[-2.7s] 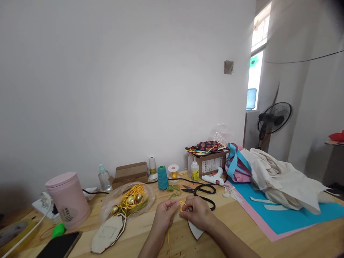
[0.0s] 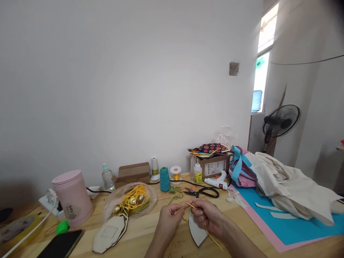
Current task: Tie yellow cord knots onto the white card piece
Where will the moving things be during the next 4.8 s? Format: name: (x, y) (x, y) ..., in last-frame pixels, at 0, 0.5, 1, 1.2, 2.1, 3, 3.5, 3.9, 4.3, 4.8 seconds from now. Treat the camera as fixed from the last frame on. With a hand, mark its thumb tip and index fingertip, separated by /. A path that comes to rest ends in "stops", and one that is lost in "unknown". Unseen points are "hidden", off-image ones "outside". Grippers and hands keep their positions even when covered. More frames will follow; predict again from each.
right hand: (192, 206)/(189, 205) (184, 208)/(181, 204) (187, 207)/(185, 208) (187, 206)/(186, 208) (186, 206)/(184, 207) (186, 207)/(184, 208) (188, 210)/(188, 211) (220, 186)/(222, 192) (190, 203)/(189, 194) (186, 205)/(184, 208)

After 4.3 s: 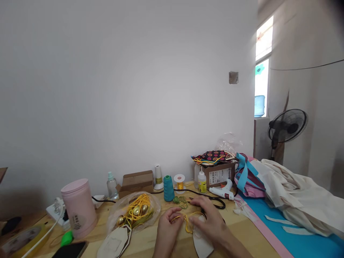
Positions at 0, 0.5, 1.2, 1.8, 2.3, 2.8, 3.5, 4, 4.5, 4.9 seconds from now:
yellow knotted cord: (187, 219) (188, 219) (188, 220) (188, 219) (187, 219) (187, 218) (188, 218) (189, 216) (193, 225) (190, 224)
left hand: (184, 216)/(182, 209) (187, 218)/(184, 210) (188, 220)/(189, 220) (188, 220)/(189, 219) (189, 221)/(189, 220) (189, 219)/(188, 217) (188, 214)/(191, 219) (187, 216)/(188, 214) (195, 224)/(196, 227) (190, 221)/(190, 222)
right hand: (194, 214)/(193, 204) (190, 216)/(188, 220) (190, 217)/(187, 222) (190, 213)/(189, 219) (193, 207)/(193, 212) (197, 204)/(197, 209) (197, 204)/(197, 211) (197, 204)/(196, 209) (200, 203)/(199, 210) (228, 184)/(226, 179)

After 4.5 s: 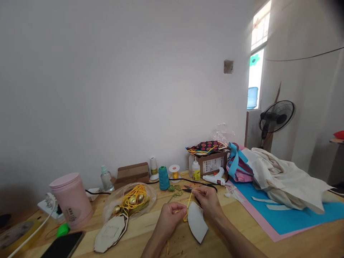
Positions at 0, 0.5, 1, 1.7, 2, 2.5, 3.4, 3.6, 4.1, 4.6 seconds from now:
left hand: (188, 209)/(189, 211) (184, 206)/(184, 207) (182, 203)/(183, 205) (184, 206)/(184, 206) (185, 207)/(186, 207) (184, 204)/(185, 207) (183, 204)/(185, 206) (184, 205)/(186, 205) (183, 202)/(184, 207) (181, 203)/(181, 204)
right hand: (193, 190)/(192, 197) (219, 172)/(218, 167) (181, 206)/(180, 211) (185, 201)/(183, 205) (186, 200)/(183, 204) (186, 199)/(185, 205) (189, 203)/(181, 197) (185, 207)/(179, 200) (185, 206)/(183, 206) (184, 206)/(183, 206)

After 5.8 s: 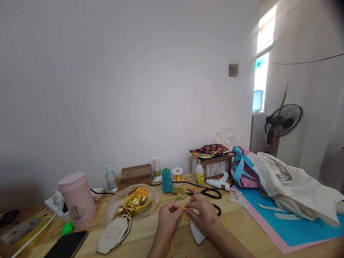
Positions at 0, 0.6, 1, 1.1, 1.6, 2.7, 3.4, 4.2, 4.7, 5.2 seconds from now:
left hand: (183, 208)/(183, 210) (187, 208)/(184, 203) (183, 206)/(180, 201) (184, 206)/(181, 202) (185, 205)/(182, 200) (187, 208)/(188, 209) (186, 207)/(186, 208) (187, 206)/(188, 211) (185, 206)/(186, 211) (187, 206)/(188, 207)
right hand: (187, 210)/(185, 208) (187, 204)/(187, 209) (231, 176)/(231, 194) (237, 173)/(233, 190) (188, 209)/(186, 206) (191, 205)/(189, 206) (199, 196)/(197, 201) (190, 204)/(187, 208) stops

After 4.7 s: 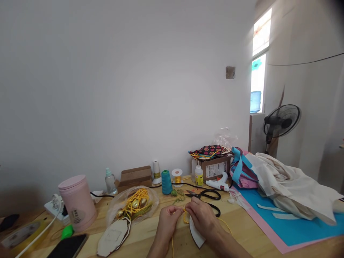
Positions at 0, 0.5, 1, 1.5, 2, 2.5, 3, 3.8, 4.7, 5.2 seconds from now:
right hand: (190, 206)/(187, 211) (190, 206)/(188, 210) (191, 204)/(190, 208) (191, 204)/(189, 209) (191, 202)/(189, 206) (191, 204)/(189, 207) (220, 178)/(218, 178) (198, 200)/(194, 179) (191, 202)/(191, 206) (192, 205)/(193, 206)

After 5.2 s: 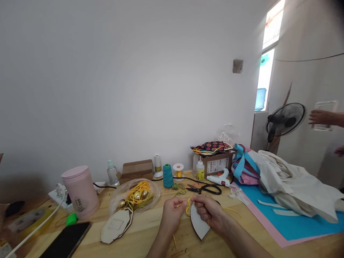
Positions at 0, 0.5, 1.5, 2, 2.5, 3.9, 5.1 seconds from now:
left hand: (189, 201)/(190, 202) (189, 202)/(190, 201) (188, 202)/(188, 202) (185, 201)/(185, 201) (187, 202)/(184, 194) (188, 203)/(186, 195) (189, 202)/(189, 203)
right hand: (194, 198)/(194, 199) (195, 197)/(195, 198) (190, 203)/(186, 201) (191, 204)/(186, 203) (189, 201)/(186, 203) (191, 203)/(188, 207) (197, 194)/(199, 195)

